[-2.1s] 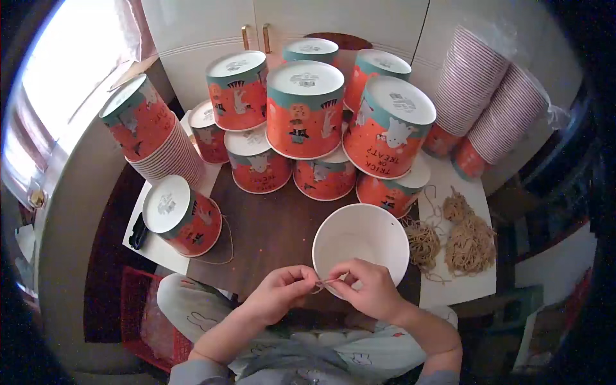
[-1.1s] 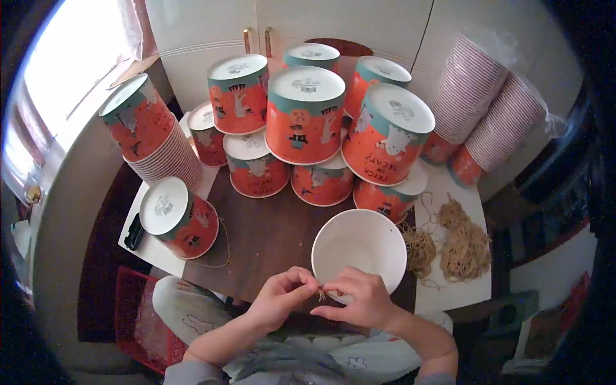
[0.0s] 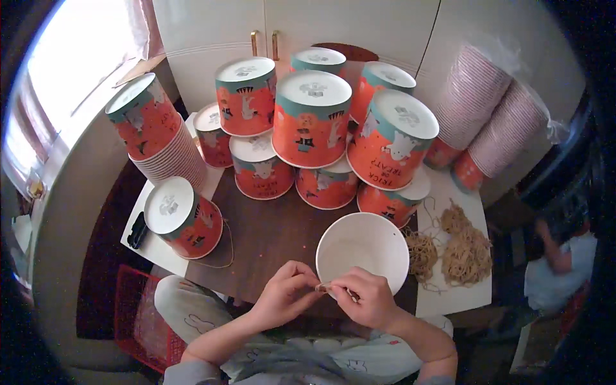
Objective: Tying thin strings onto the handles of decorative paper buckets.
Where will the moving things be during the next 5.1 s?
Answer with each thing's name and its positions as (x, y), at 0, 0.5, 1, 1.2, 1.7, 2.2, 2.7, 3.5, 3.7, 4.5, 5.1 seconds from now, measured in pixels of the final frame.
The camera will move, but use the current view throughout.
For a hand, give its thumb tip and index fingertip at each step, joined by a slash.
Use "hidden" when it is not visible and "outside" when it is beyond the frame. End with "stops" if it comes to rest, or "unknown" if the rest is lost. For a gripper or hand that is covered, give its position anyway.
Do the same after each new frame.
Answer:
thin twine string: (323, 289) (324, 289) (324, 292) (327, 293) (315, 290) (324, 288) (323, 286) (325, 291) (323, 290) (323, 293) (325, 303)
left hand: (316, 292)/(321, 283) (314, 292)/(314, 289) (311, 300)/(314, 285) (321, 303)/(321, 293) (317, 292)/(316, 288) (310, 289)/(311, 285) (313, 284)/(315, 278) (317, 295)/(318, 288) (315, 290)/(316, 285) (306, 283)/(306, 275) (314, 307)/(320, 297)
right hand: (335, 289)/(334, 287) (337, 290)/(335, 287) (337, 292)/(336, 289) (334, 294)/(336, 291) (328, 291)/(331, 288) (330, 291)/(331, 288) (334, 292)/(335, 289) (334, 296)/(336, 293) (332, 298)/(335, 295) (336, 300)/(335, 297) (331, 306)/(331, 304)

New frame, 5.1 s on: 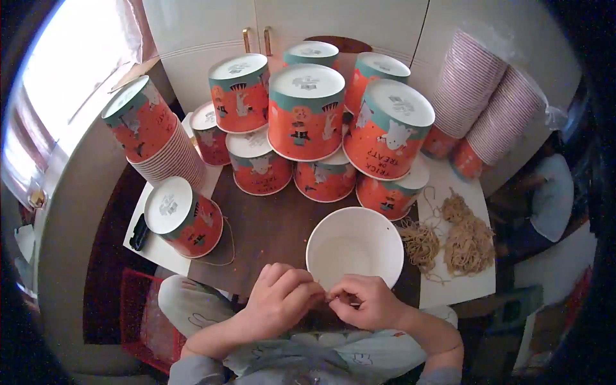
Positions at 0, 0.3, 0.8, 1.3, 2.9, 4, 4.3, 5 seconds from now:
orange Halloween paper bucket: (354, 254) (354, 254) (354, 254) (354, 254) (354, 254) (354, 254) (369, 286) (368, 292)
thin twine string: (326, 296) (336, 299) (356, 308) (367, 307) (372, 270) (331, 273) (339, 269) (330, 276)
left hand: (316, 301)/(320, 290) (309, 288)/(309, 279) (315, 292)/(315, 286) (316, 292)/(318, 281) (355, 296)/(361, 267) (324, 285)/(325, 267) (318, 276)/(334, 256) (316, 291)/(330, 267)
right hand: (332, 300)/(333, 297) (355, 311)/(351, 311) (390, 326)/(387, 324) (401, 345)/(400, 337) (376, 267)/(382, 267) (335, 286)/(335, 273) (348, 268)/(352, 264) (338, 275)/(342, 271)

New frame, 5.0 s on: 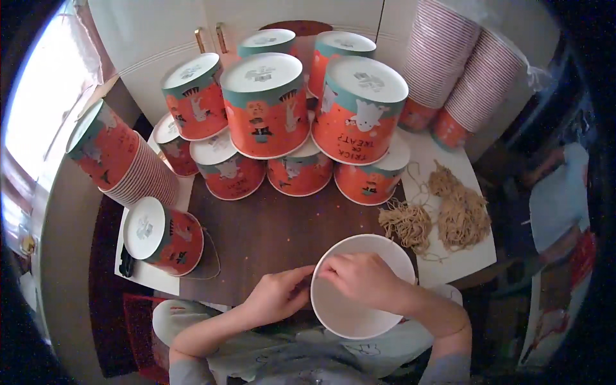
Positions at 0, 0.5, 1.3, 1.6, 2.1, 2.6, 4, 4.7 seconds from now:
orange Halloween paper bucket: (362, 287) (361, 286) (360, 281) (346, 257) (340, 253) stops
thin twine string: (319, 275) (318, 279) (292, 289) (289, 291) (319, 276) (315, 276) stops
left hand: (307, 292)/(317, 266) (306, 290)/(314, 270) (230, 289)/(232, 292) (245, 298)/(250, 299) (315, 285)/(318, 276) (300, 274)/(303, 273) (301, 299)/(304, 259) (311, 285)/(309, 274)
right hand: (326, 273)/(330, 268) (322, 279)/(329, 274) (323, 333)/(323, 294) (334, 316)/(329, 296) (341, 282)/(329, 276) (333, 282)/(335, 277) (319, 290)/(319, 283) (323, 278)/(327, 273)

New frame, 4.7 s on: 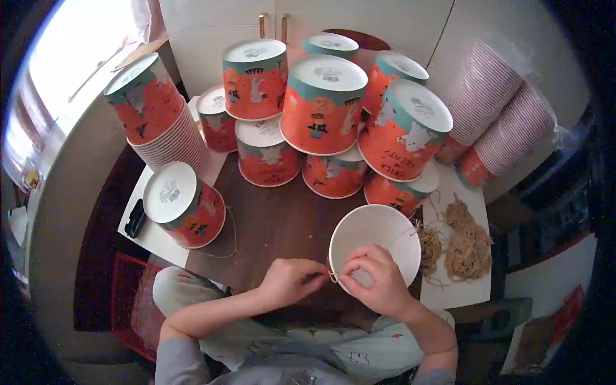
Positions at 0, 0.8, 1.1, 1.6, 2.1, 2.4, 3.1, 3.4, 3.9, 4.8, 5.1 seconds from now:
left hand: (327, 283)/(328, 272) (329, 280)/(335, 268) (329, 281)/(331, 273) (329, 285)/(332, 285) (327, 284)/(336, 280) (330, 286)/(339, 275) (317, 269)/(317, 261) (325, 286)/(329, 276) (327, 278)/(329, 274) (324, 270)/(324, 264) (329, 281)/(334, 267)
right hand: (345, 277)/(351, 272) (342, 279)/(349, 274) (341, 277)/(348, 271) (339, 289)/(344, 282) (342, 284)/(344, 277) (345, 282)/(347, 275) (342, 279)/(344, 273) (342, 280)/(344, 274) (339, 283)/(343, 276) (341, 286)/(344, 279) (343, 288)/(347, 280)

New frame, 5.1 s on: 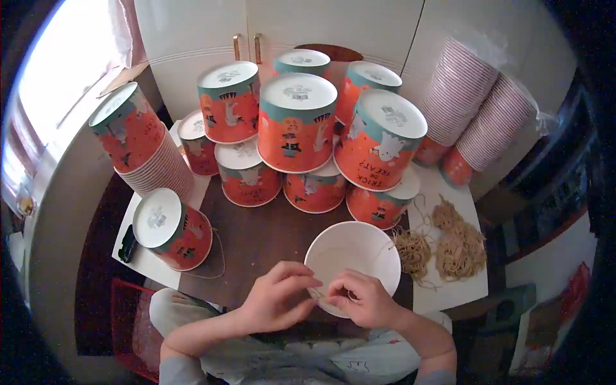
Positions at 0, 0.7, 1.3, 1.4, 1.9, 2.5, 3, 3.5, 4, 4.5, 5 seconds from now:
orange Halloween paper bucket: (352, 269) (352, 269) (352, 269) (352, 269) (352, 269) (355, 270) (355, 273) (316, 279) (124, 194) (162, 213) (171, 225)
thin twine string: (321, 294) (335, 310) (349, 310) (352, 305) (353, 285) (356, 274) (353, 323) (290, 357) (195, 262) (217, 248) (217, 259)
left hand: (312, 295)/(315, 281) (310, 307)/(310, 299) (311, 300)/(312, 293) (311, 299)/(311, 292) (307, 289)/(312, 280) (300, 283)/(306, 277) (296, 262)/(292, 267) (284, 277)/(278, 285) (123, 236)/(119, 245) (150, 250)/(149, 252) (145, 258)/(138, 246)
right hand: (327, 301)/(330, 293) (336, 317)/(348, 302) (352, 316)/(366, 302) (361, 310)/(372, 298) (375, 287)/(384, 276) (383, 271)/(393, 261) (355, 316)/(359, 308) (314, 368)/(304, 366) (197, 290)/(189, 284) (211, 280)/(198, 269) (216, 294)/(205, 283)

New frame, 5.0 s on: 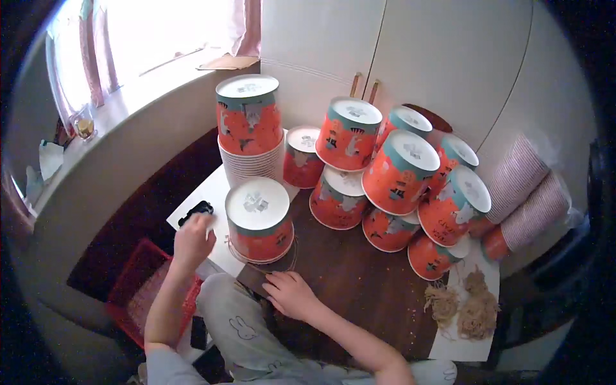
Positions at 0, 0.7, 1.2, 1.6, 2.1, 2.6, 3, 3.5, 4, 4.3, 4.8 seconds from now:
orange Halloween paper bucket: (399, 172) (399, 173) (386, 171) (373, 272) (376, 311) (355, 331) (347, 331) (359, 351) (353, 355) (353, 314) (361, 280)
left hand: (213, 236)/(210, 223) (379, 189)/(395, 162) (379, 174)/(382, 158) (338, 235)/(339, 232) (342, 285)/(341, 291) (352, 285)/(356, 265) (350, 293)/(351, 284) (359, 337)/(359, 326) (358, 340)/(365, 329) (351, 273)/(343, 268) (335, 271)/(324, 270)
right hand: (271, 292)/(265, 280) (364, 335)/(362, 326) (392, 323)/(389, 317) (416, 308)/(419, 290) (419, 320)/(420, 298) (397, 353)/(413, 316) (372, 379)/(383, 341) (376, 342)/(380, 330) (373, 343)/(376, 336) (424, 290)/(429, 283) (401, 307)/(405, 290)

